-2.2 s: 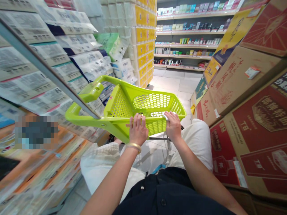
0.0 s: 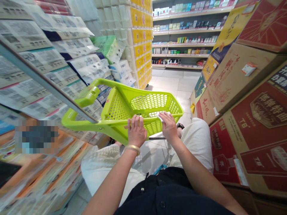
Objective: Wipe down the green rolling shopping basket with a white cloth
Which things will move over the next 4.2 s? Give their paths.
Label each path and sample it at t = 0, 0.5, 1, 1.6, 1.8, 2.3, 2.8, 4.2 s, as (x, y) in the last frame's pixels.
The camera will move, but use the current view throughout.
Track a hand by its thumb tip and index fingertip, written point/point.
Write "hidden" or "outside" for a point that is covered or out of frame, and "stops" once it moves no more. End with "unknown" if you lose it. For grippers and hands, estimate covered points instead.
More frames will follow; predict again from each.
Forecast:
green rolling shopping basket: (132, 111) (132, 111) (131, 111) (128, 112) (127, 112) (125, 114) (125, 114) (123, 116)
white cloth: (161, 116) (162, 116) (171, 114) (172, 115) (158, 119) (154, 119) (156, 120) (162, 118)
left hand: (143, 128)/(143, 117) (143, 129)/(143, 118) (142, 129)/(142, 118) (154, 129)/(154, 116) (152, 129)/(152, 118) (151, 131)/(150, 119) (151, 132)/(151, 120) (150, 133)/(150, 121)
right hand: (162, 121)/(156, 115) (162, 120)/(156, 114) (172, 118)/(166, 113) (172, 120)/(167, 114) (163, 123)/(157, 117) (158, 125)/(151, 119) (160, 125)/(153, 118) (164, 123)/(158, 117)

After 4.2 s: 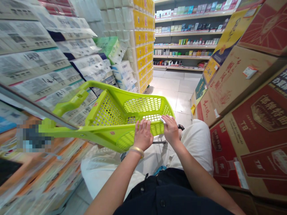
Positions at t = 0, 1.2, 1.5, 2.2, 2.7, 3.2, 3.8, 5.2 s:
green rolling shopping basket: (124, 116) (125, 117) (125, 117) (125, 117) (124, 116) (126, 115) (129, 114) (140, 110)
white cloth: (163, 119) (156, 123) (164, 120) (166, 119) (166, 119) (163, 120) (164, 121) (175, 125)
right hand: (164, 124)/(158, 118) (161, 127)/(154, 121) (166, 125)/(160, 119) (166, 124)/(160, 118) (167, 124)/(160, 118) (166, 124)/(159, 118) (169, 126)/(162, 119) (178, 131)/(172, 124)

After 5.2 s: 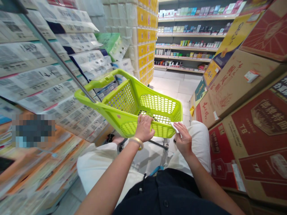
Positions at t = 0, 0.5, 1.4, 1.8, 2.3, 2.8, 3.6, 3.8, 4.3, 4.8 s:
green rolling shopping basket: (140, 109) (146, 107) (148, 103) (146, 101) (143, 102) (142, 104) stops
white cloth: (175, 126) (183, 124) (181, 122) (162, 123) (150, 126) (150, 127) (153, 129) (162, 124) (159, 126) (161, 127)
left hand: (152, 129)/(154, 122) (160, 128)/(162, 121) (158, 120)/(161, 113) (150, 118)/(152, 110) (142, 121)/(144, 120) (143, 125)/(145, 124) (142, 126)/(140, 122) (144, 126)/(142, 123) (147, 127)/(141, 124) (146, 143)/(151, 130)
right hand: (178, 132)/(172, 124) (185, 130)/(181, 123) (183, 126)/(179, 119) (165, 129)/(158, 123) (154, 130)/(146, 125) (155, 133)/(147, 128) (159, 133)/(151, 129) (164, 130)/(157, 125) (160, 132)/(153, 127) (163, 132)/(156, 127)

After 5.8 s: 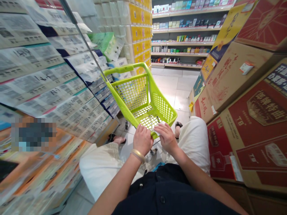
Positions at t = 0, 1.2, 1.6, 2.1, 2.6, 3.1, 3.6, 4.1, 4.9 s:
white cloth: (157, 128) (155, 130) (160, 127) (155, 129) (161, 127) (165, 124) (164, 125) (154, 130) (165, 124)
left hand: (151, 137)/(151, 135) (147, 137)/(149, 136) (147, 137)/(148, 137) (146, 137)/(148, 137) (144, 138)/(145, 138) stops
right hand: (162, 131)/(155, 128) (161, 135)/(153, 130) (163, 133)/(155, 128) (160, 135)/(152, 130) (164, 132)/(157, 128) (166, 131)/(159, 125) (164, 132)/(157, 127) (158, 136)/(151, 132) (166, 131)/(159, 126)

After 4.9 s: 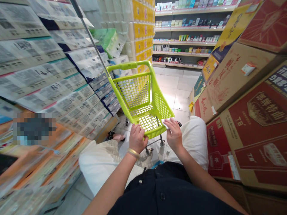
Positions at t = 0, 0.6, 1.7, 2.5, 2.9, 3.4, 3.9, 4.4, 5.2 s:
white cloth: (166, 122) (153, 129) (163, 124) (154, 129) (151, 129) (153, 129) (156, 127) (166, 124) (145, 135)
left hand: (144, 135)/(146, 135) (145, 135)/(146, 135) (144, 136)/(146, 136) (144, 136)/(146, 136) (145, 136)/(146, 136) (144, 136)/(146, 136) (144, 136)/(146, 136) (141, 138)/(143, 138) (135, 140)/(141, 132)
right hand: (166, 129)/(160, 124) (157, 135)/(149, 132) (165, 129)/(158, 125) (159, 134)/(151, 131) (156, 136)/(148, 133) (157, 136)/(150, 132) (159, 133)/(152, 129) (167, 128)/(162, 126) (150, 138)/(143, 136)

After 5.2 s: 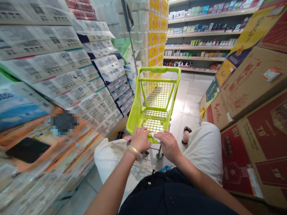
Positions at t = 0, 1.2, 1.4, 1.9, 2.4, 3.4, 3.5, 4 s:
white cloth: (157, 136) (164, 130) (165, 128) (160, 133) (156, 140) (160, 129) (163, 124) (160, 129)
left hand: (146, 141)/(151, 133) (156, 145)/(151, 143) (156, 146)/(150, 143) (154, 146)/(149, 144) (148, 140)/(147, 146) (144, 139)/(145, 145) stops
right hand: (161, 139)/(154, 137) (167, 138)/(159, 137) (167, 136)/(159, 136) (165, 140)/(157, 140) (163, 146)/(154, 147) (163, 136)/(156, 137) (164, 133)/(158, 133) (163, 136)/(156, 137)

